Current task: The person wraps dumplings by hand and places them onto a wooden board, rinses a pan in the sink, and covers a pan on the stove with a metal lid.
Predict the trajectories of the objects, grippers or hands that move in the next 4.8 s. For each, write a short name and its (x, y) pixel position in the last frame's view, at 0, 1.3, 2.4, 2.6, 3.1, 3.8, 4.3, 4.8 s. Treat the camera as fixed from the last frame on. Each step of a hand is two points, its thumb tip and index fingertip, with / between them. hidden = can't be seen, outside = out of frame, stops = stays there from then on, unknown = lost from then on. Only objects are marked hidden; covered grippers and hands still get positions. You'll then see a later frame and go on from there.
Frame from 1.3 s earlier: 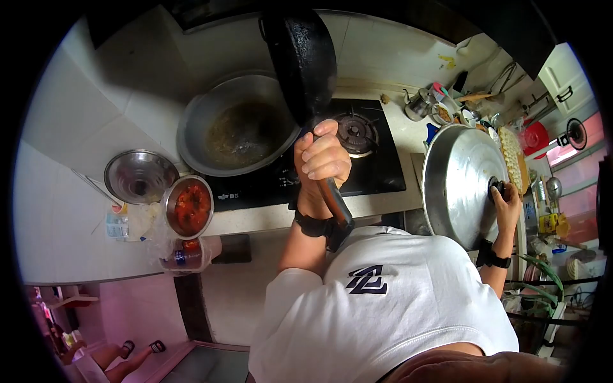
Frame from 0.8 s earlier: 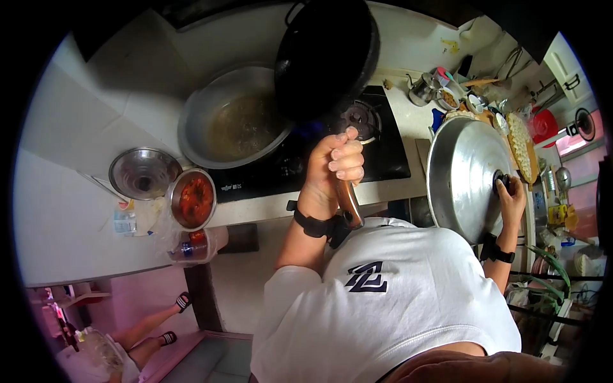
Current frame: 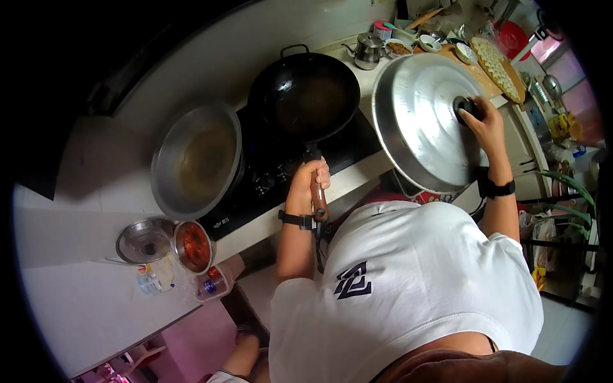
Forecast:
black wok with wooden handle: (305, 99) (274, 108) (280, 116) stops
large metal lid with black knob: (433, 121) (339, 103) stops
left hand: (322, 160)/(319, 164) (315, 158)/(328, 160) (301, 176)/(322, 178) (300, 176)/(322, 181) (319, 202)/(329, 201) (342, 193)/(347, 192) (333, 191)/(340, 190) (350, 181)/(354, 181)
right hand: (463, 111)/(471, 100) (360, 85)/(365, 77) (378, 111)/(385, 97) (391, 128)/(396, 117) (425, 146)/(425, 143) (444, 131)/(444, 132) (430, 136)/(431, 139) (441, 136)/(442, 137)

